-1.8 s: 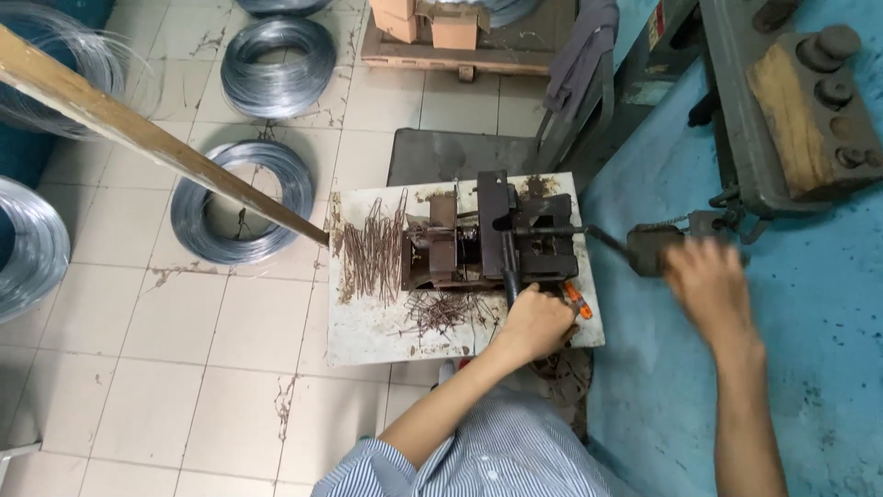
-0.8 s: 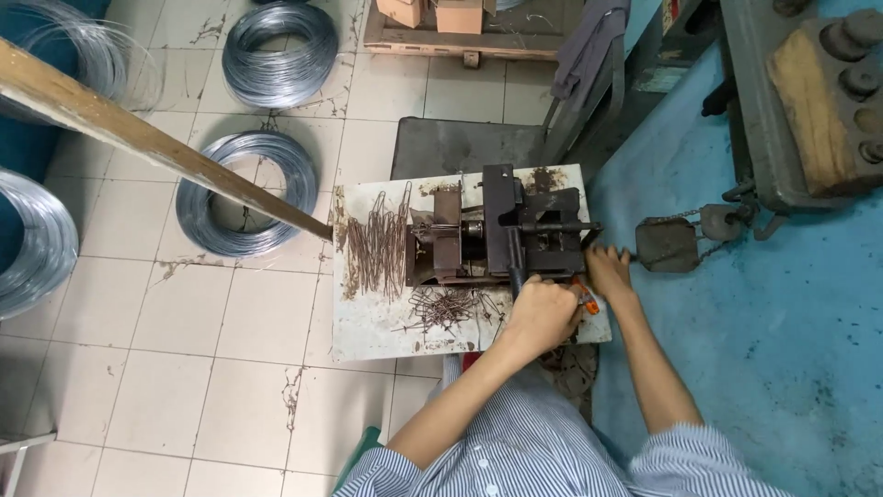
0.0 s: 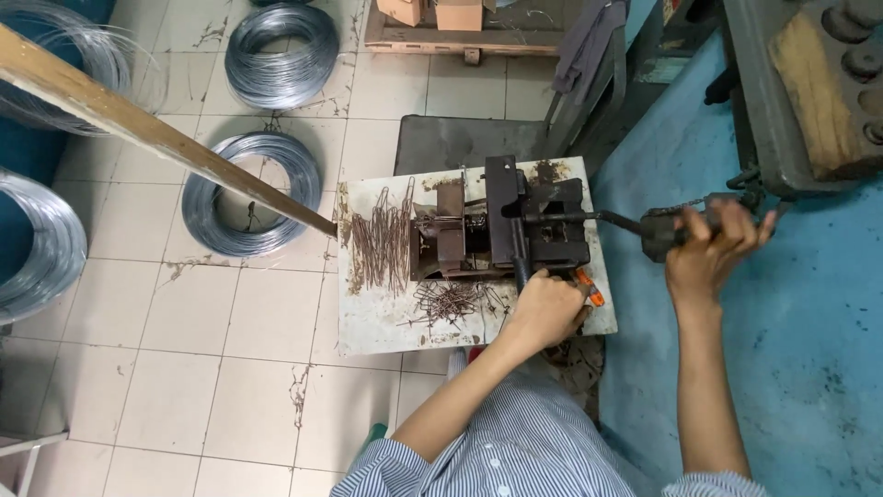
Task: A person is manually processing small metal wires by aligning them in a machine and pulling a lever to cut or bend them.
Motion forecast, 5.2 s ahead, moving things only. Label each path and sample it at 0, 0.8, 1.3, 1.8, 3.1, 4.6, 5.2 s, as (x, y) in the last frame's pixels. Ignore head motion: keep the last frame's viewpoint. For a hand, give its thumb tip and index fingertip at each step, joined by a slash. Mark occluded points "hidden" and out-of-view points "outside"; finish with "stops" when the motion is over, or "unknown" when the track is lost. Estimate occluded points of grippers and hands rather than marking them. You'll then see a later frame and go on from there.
black metal crank handle: (625, 224) (591, 189) (596, 251) (622, 216) (594, 245) (590, 195) (595, 230)
left hand: (589, 309)/(563, 316) (585, 304)/(579, 291) (580, 300)/(575, 286) (588, 300)/(581, 283) (582, 293)/(576, 281) (582, 309)/(579, 296) (588, 293)/(590, 276)
right hand: (692, 211)/(691, 213) (599, 177)/(601, 150) (606, 308)/(604, 287) (693, 225)/(691, 208) (607, 288)/(599, 272) (602, 203)/(603, 166) (635, 253)/(625, 233)

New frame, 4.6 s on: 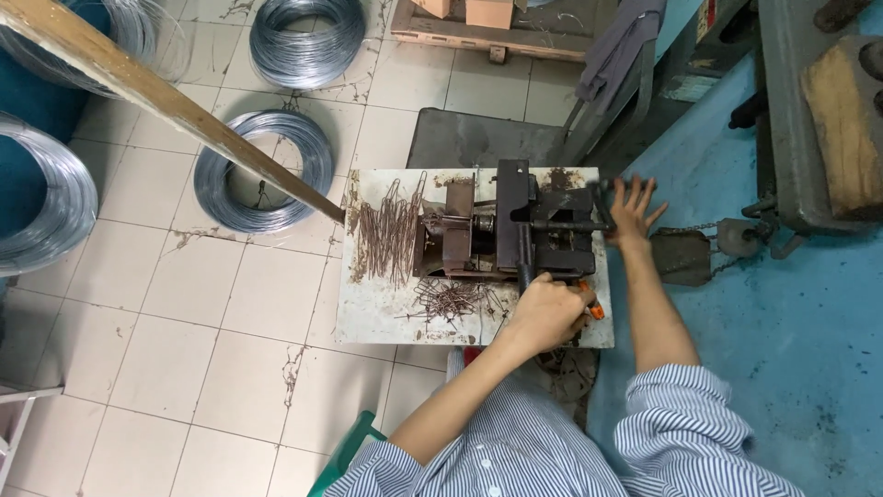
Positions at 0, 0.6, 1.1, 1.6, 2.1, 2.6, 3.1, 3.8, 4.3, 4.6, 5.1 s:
black metal crank handle: (603, 207) (604, 244) (634, 260) (634, 260) (634, 260) (634, 260) (615, 241) (627, 241) (619, 236) stops
black hinged machine lever: (524, 251) (527, 252) (528, 263) (517, 102) (513, 62) stops
left hand: (582, 320)/(580, 307) (590, 305)/(594, 288) (482, 234)/(463, 203) (490, 237)/(468, 202) (489, 236)/(470, 201) (480, 238)/(469, 205) (479, 233)/(469, 204) (472, 234)/(465, 204) (479, 240)/(444, 197) (486, 244)/(455, 201) (475, 246)/(458, 211)
right hand: (613, 215)/(618, 178) (641, 269)/(633, 248) (515, 312)/(540, 308) (515, 33)/(552, 7) outside (551, 128)/(575, 114) (605, 209)/(598, 224) (630, 214)/(623, 221) (593, 205)/(607, 201) (543, 200)/(554, 196) (518, 209)/(524, 202)

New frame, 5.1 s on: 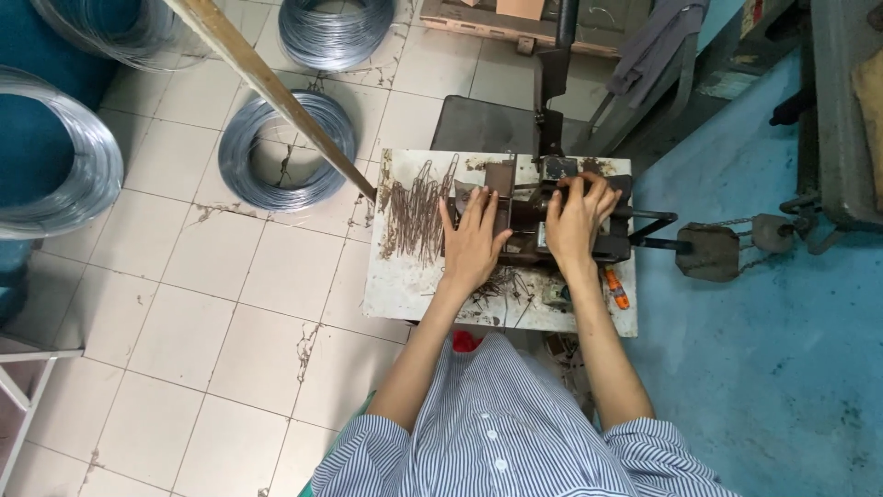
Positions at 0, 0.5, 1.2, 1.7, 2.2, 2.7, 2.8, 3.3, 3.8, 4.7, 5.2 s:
thin bent wire piece: hidden hidden hidden hidden (448, 204) (505, 202) (508, 206) (511, 214) (513, 217) (511, 211) (509, 219)
left hand: (514, 228)/(499, 193) (419, 229)/(410, 219) (404, 228)/(401, 218) (406, 220)/(398, 221) (445, 208)/(442, 206) (489, 220)/(494, 214) (493, 226)/(498, 220) (501, 241)/(508, 234) (514, 250)/(512, 236) (469, 227)/(473, 214) (492, 234)/(499, 194)
right hand: (556, 195)/(564, 188) (473, 230)/(463, 228) (438, 242)/(438, 231) (441, 239)/(440, 230) (460, 192)/(454, 186) (521, 190)/(518, 179) (525, 190)/(520, 184) (522, 203)/(520, 199) (525, 207)/(518, 202) (520, 204)/(519, 202) (554, 204)/(562, 189)

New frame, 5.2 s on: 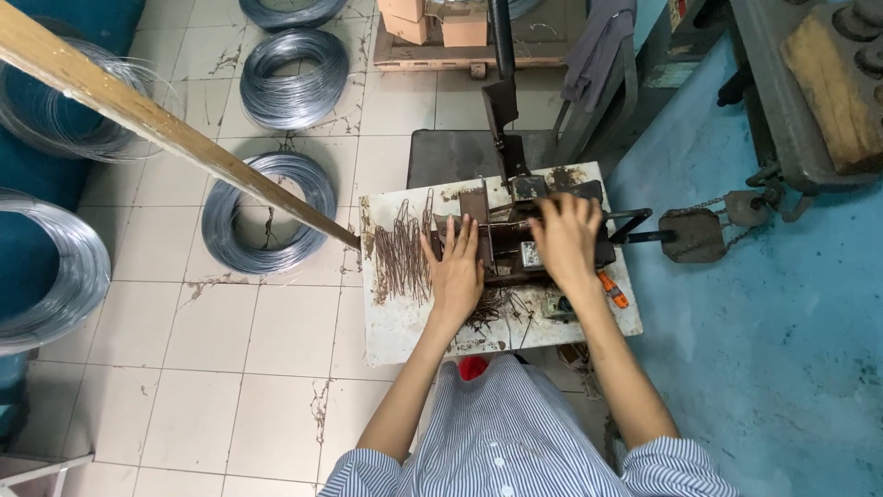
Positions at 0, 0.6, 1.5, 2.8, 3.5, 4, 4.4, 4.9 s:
black metal crank handle: (631, 225) (631, 225) (631, 225) (638, 230) (629, 228) (628, 161) (632, 238) (638, 231)
left hand: (478, 264)/(477, 224) (468, 263)/(482, 225) (503, 267)/(485, 222) (503, 275)/(490, 219) (502, 275)/(485, 221) (499, 274)/(484, 222) (502, 272)/(485, 223) (504, 153)/(471, 127)
right hand: (532, 222)/(537, 207) (530, 259)/(534, 256) (499, 309)/(498, 284) (622, 209)/(629, 215) (619, 204)/(616, 236) (620, 202)/(616, 192) (617, 211)/(611, 236) (617, 207)/(629, 195)

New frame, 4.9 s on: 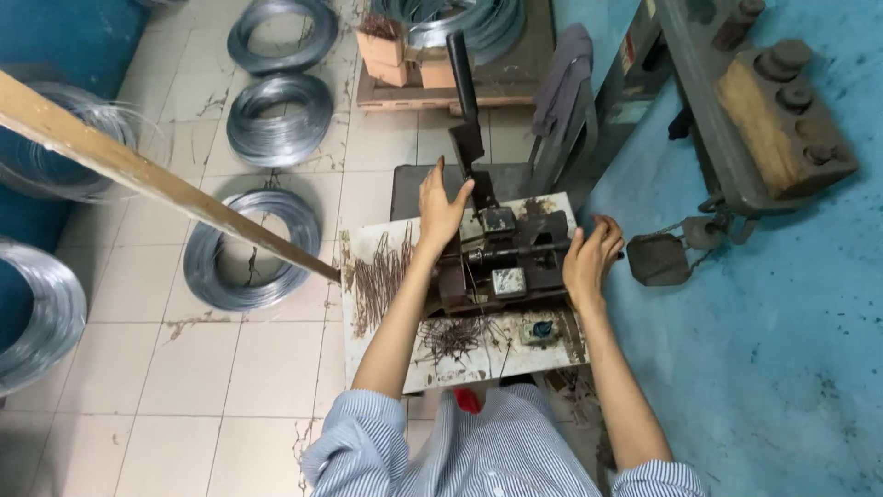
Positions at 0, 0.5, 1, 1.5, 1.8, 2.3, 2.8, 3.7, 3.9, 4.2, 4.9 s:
black metal crank handle: (602, 251) (600, 258) (600, 258) (600, 258) (600, 258) (600, 258) (589, 256) (602, 281) (611, 265) (608, 234) (590, 191)
black hinged machine lever: (470, 119) (481, 130) (526, 265) (518, 279) (519, 276) (518, 273) (517, 271) stops
left hand: (472, 181)/(442, 158) (492, 161)/(465, 148) (574, 295)/(557, 291) (562, 335)/(546, 333) (543, 395)/(553, 337) (588, 358)/(560, 342) (585, 338)/(571, 318) (573, 327)/(564, 291) (575, 324)/(566, 276) stops
right hand: (581, 230)/(592, 217) (540, 244)/(543, 217) (536, 252)/(529, 220) (533, 251)/(535, 223) (534, 248)/(536, 225) (566, 230)/(559, 221) (599, 279)/(601, 251) (650, 300)/(656, 301) (666, 258)/(673, 264) (691, 228)/(680, 198) (620, 152)/(632, 118)

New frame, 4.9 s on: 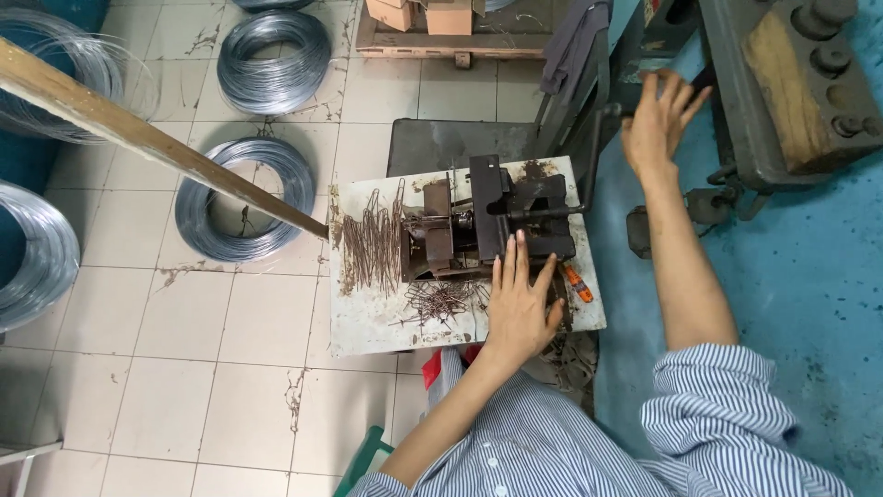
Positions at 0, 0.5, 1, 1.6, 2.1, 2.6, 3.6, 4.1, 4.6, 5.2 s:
black metal crank handle: (593, 160) (574, 185) (581, 248) (610, 234) (603, 166) (582, 209) (609, 210) (592, 165) (587, 229) (613, 248)
left hand: (562, 296)/(554, 251) (557, 301)/(549, 259) (554, 297)/(546, 259) (558, 295)/(549, 258) (559, 296)/(551, 259) (554, 296)/(547, 256) (567, 320)/(558, 261) (564, 316)/(556, 268) (559, 310)/(551, 267) (564, 309)/(555, 262)
right hand: (630, 117)/(647, 80) (585, 187)/(592, 148) (602, 292)/(607, 277) (666, 257)/(688, 250) (644, 122)/(656, 106) (589, 212)/(585, 188) (690, 205)/(692, 191) (614, 145)/(626, 97) (582, 267)/(593, 245) (655, 292)/(666, 283)

